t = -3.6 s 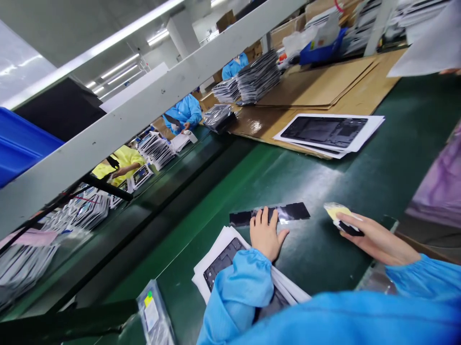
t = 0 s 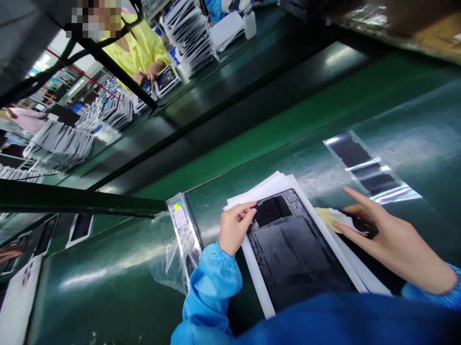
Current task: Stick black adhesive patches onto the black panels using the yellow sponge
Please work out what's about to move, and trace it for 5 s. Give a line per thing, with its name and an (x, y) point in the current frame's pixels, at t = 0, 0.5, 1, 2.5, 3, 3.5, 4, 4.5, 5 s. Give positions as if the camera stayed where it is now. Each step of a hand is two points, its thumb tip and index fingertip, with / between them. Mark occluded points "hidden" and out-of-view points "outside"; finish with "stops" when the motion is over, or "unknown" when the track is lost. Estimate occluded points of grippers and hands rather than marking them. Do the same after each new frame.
yellow sponge tool: (337, 220) (314, 194) (299, 203) (299, 206) (298, 207) (297, 207) (297, 206) (297, 207) (295, 200)
left hand: (255, 209)/(256, 204) (256, 207)/(258, 203) (257, 208)/(259, 204) (256, 208)/(259, 204) (257, 212)/(259, 204) (257, 211)/(259, 205) (257, 213)/(254, 200) (250, 231)/(265, 221) (247, 234)/(262, 221)
right hand: (336, 223)/(324, 198) (309, 197)/(310, 201) (295, 203)/(286, 193) (294, 205)/(286, 198) (294, 206)/(287, 198) (293, 206)/(286, 198) (292, 206)/(286, 198) (292, 206)/(286, 197) (282, 198)/(275, 193)

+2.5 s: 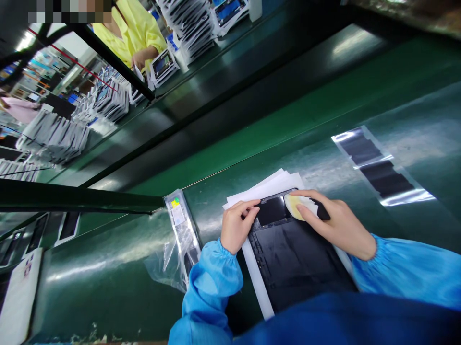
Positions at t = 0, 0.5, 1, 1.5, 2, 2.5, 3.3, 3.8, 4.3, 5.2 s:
yellow sponge tool: (303, 207) (302, 207) (302, 207) (301, 206) (301, 207) (299, 200) (330, 197) (319, 208) (326, 207) (451, 216)
black panel on white sheet: (300, 254) (300, 254) (300, 254) (300, 254) (300, 254) (300, 254) (300, 254) (300, 254) (300, 238) (225, 133)
black adhesive patch: (273, 211) (273, 211) (273, 211) (273, 210) (275, 207) (275, 207) (275, 207) (275, 207) (274, 201) (222, 115)
left hand: (257, 207)/(261, 203) (258, 211)/(260, 203) (258, 210)/(260, 203) (258, 212)/(255, 198) (250, 230)/(266, 221) (247, 233)/(263, 221) (265, 206)/(266, 201) (265, 190)/(264, 193) (254, 191)/(243, 172) (237, 119)/(234, 114)
right hand: (298, 205)/(289, 197) (298, 206)/(290, 197) (297, 207)/(289, 198) (296, 207)/(289, 198) (295, 206)/(289, 196) (285, 198)/(278, 192) (326, 195)/(313, 190) (320, 199)/(298, 188) (335, 197)/(307, 192) outside/(422, 186)

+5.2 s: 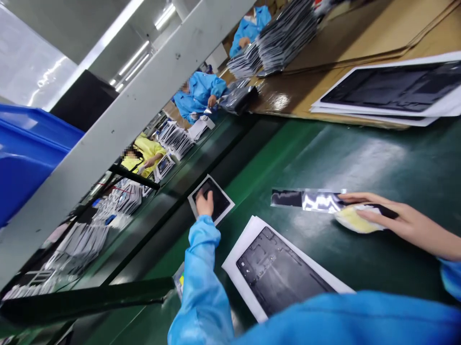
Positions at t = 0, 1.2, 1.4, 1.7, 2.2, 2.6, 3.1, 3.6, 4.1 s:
yellow sponge tool: (360, 218) (392, 232) (355, 244) (296, 263) (287, 264) (276, 229) (275, 236) (275, 241) (274, 242)
clear patch backing strip: (317, 200) (330, 199) (322, 190) stops
black panel on white sheet: (211, 200) (201, 213) stops
black adhesive patch: (207, 189) (194, 201) stops
black adhesive patch: hidden (271, 191) (291, 226) (278, 247) (269, 260) (262, 251) (262, 255) stops
left hand: (214, 192)/(211, 188) (274, 195)/(284, 187) (285, 229)/(285, 211) (280, 263)/(275, 241) (256, 265)/(259, 265) (247, 255)/(249, 251) stops
right hand: (354, 210)/(338, 202) (380, 227)/(359, 207) unknown

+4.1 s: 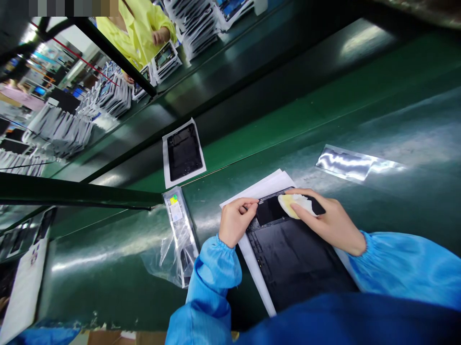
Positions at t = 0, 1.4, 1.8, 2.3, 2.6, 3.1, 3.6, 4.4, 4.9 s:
left hand: (254, 205)/(259, 203) (255, 205)/(259, 203) (255, 206)/(259, 203) (255, 206)/(259, 203) (255, 209)/(258, 203) (255, 209)/(258, 203) (256, 209)/(258, 203) (248, 231)/(264, 221) (245, 231)/(264, 221)
right hand: (292, 205)/(285, 196) (292, 205)/(286, 195) (292, 205)/(285, 196) (290, 205)/(284, 198) (291, 206)/(284, 198) (289, 205)/(284, 198) (289, 206)/(284, 198) (285, 207)/(279, 198) (285, 199)/(280, 193)

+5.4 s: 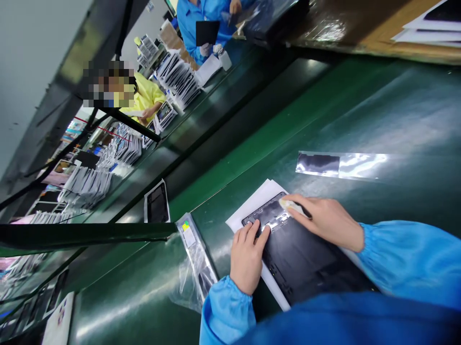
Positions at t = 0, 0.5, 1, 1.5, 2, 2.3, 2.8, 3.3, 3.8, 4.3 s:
yellow sponge tool: (294, 204) (304, 202) (301, 207) (306, 216) (353, 179) (364, 190) (352, 200) (356, 208) (335, 237) (304, 222)
black panel on white sheet: (305, 255) (305, 255) (305, 255) (304, 241) (238, 156) (214, 161) (209, 167) stops
black adhesive patch: (273, 214) (273, 214) (273, 214) (271, 204) (226, 138) (205, 150) (198, 156) stops
black adhesive patch: (319, 164) (319, 164) (319, 164) (319, 164) (319, 164) (319, 164) (319, 164) (295, 162) (308, 217) (280, 218)
left hand: (254, 237)/(267, 226) (254, 204)/(254, 206) (254, 206)/(254, 208) (250, 197)/(243, 187) (215, 167)/(219, 173) (204, 158)/(199, 157) (316, 174)/(314, 155) (299, 157)/(306, 152) (301, 214)/(301, 192) (275, 226)/(268, 212)

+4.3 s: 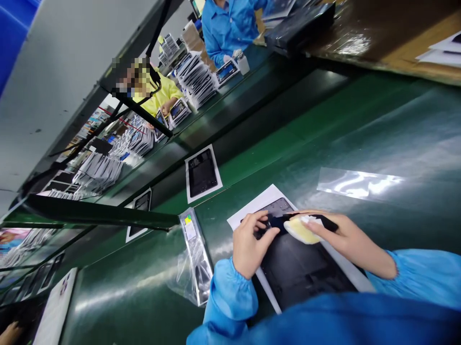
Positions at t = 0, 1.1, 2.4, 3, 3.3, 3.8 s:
yellow sponge tool: (304, 228) (288, 210) (287, 213) stops
black adhesive patch: (281, 222) (269, 220) stops
left hand: (275, 229)/(269, 215) (254, 216)/(256, 216) (255, 217)/(256, 217) (255, 217)/(257, 217) (256, 220)/(258, 216) (257, 223)/(258, 217)
right hand: (300, 220)/(289, 220) (283, 209)/(279, 203) (281, 211)/(277, 206) stops

